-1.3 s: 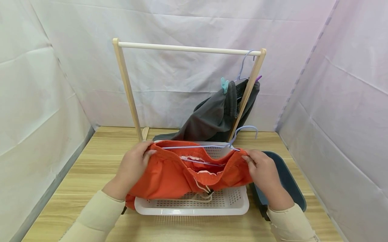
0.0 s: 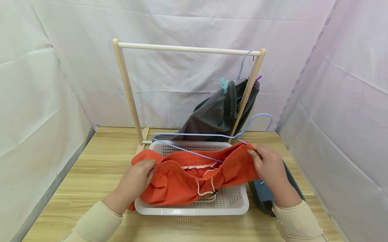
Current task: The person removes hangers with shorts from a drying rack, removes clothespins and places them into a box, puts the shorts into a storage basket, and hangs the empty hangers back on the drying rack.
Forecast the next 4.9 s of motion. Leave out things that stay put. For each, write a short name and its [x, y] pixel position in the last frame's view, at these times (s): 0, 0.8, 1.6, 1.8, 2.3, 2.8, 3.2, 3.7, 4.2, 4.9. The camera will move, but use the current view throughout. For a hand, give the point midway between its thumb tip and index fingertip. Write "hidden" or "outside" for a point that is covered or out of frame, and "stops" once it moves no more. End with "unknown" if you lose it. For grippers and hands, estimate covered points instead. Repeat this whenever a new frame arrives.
orange drawstring shorts: [191, 177] [189, 179] [187, 179] [187, 179] [187, 180] [185, 181] stops
light blue wire hanger: [224, 145] [216, 151] [212, 152] [212, 152] [210, 153] [207, 156] [204, 157] [202, 157] [196, 157] [182, 153]
left hand: [155, 170] [162, 180] [159, 178] [157, 175] [154, 161] [157, 161] [160, 162] [158, 160] [150, 160] [131, 159]
right hand: [249, 151] [242, 154] [236, 155] [235, 155] [234, 155] [230, 158] [229, 158] stops

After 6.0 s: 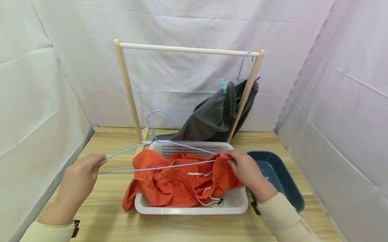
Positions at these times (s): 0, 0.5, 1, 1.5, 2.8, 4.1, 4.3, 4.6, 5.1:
light blue wire hanger: [157, 151] [142, 147] [145, 147] [150, 147] [151, 146] [151, 137] [150, 136] [147, 132] [142, 127]
left hand: [102, 160] [88, 162] [92, 162] [97, 162] [99, 161] [98, 157] [97, 156] [94, 155] [90, 152]
right hand: [226, 160] [222, 160] [210, 166] [199, 169] [188, 174] [190, 168] [194, 167] [199, 168] [212, 168]

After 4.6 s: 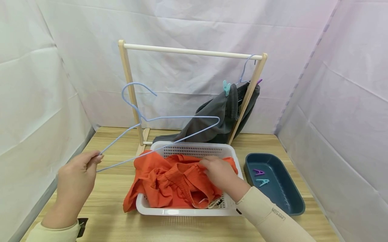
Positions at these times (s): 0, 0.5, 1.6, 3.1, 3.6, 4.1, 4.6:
light blue wire hanger: [150, 132] [146, 128] [133, 114] [131, 96] [133, 89] [133, 86] [133, 82]
left hand: [98, 155] [93, 152] [84, 145] [84, 125] [85, 116] [87, 111] [87, 108]
right hand: [201, 169] [214, 169] [240, 179] [241, 188] stops

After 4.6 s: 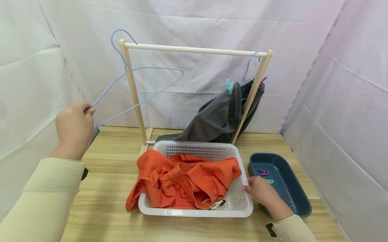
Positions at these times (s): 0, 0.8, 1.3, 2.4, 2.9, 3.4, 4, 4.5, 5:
left hand: [89, 108] [92, 104] [94, 103] [97, 106] [97, 108] stops

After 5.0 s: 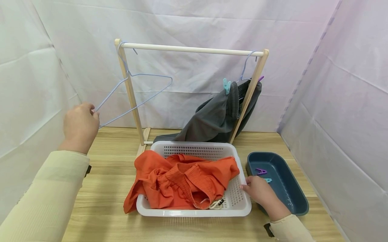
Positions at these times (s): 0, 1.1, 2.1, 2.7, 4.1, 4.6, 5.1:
left hand: [91, 110] [86, 118] [123, 160] [134, 177] [137, 173] [141, 171] [142, 171]
right hand: [243, 188] [242, 188] [245, 183] [244, 182] [242, 179] [238, 172] [233, 167]

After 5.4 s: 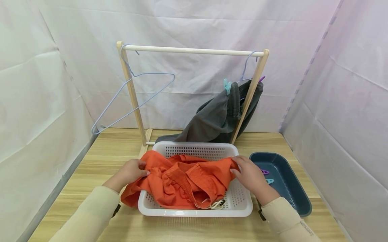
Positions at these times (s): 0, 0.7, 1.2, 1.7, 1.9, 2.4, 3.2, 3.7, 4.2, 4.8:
orange drawstring shorts: [182, 182] [184, 181] [187, 181] [191, 180] [193, 180] [195, 180] [195, 182] stops
left hand: [147, 172] [145, 173] [151, 168] [169, 162] [176, 163] [192, 170] [199, 177] [203, 183] stops
right hand: [232, 166] [230, 167] [230, 171] [229, 171] [229, 170] [226, 168] [216, 180] [212, 186] [211, 188] [211, 189]

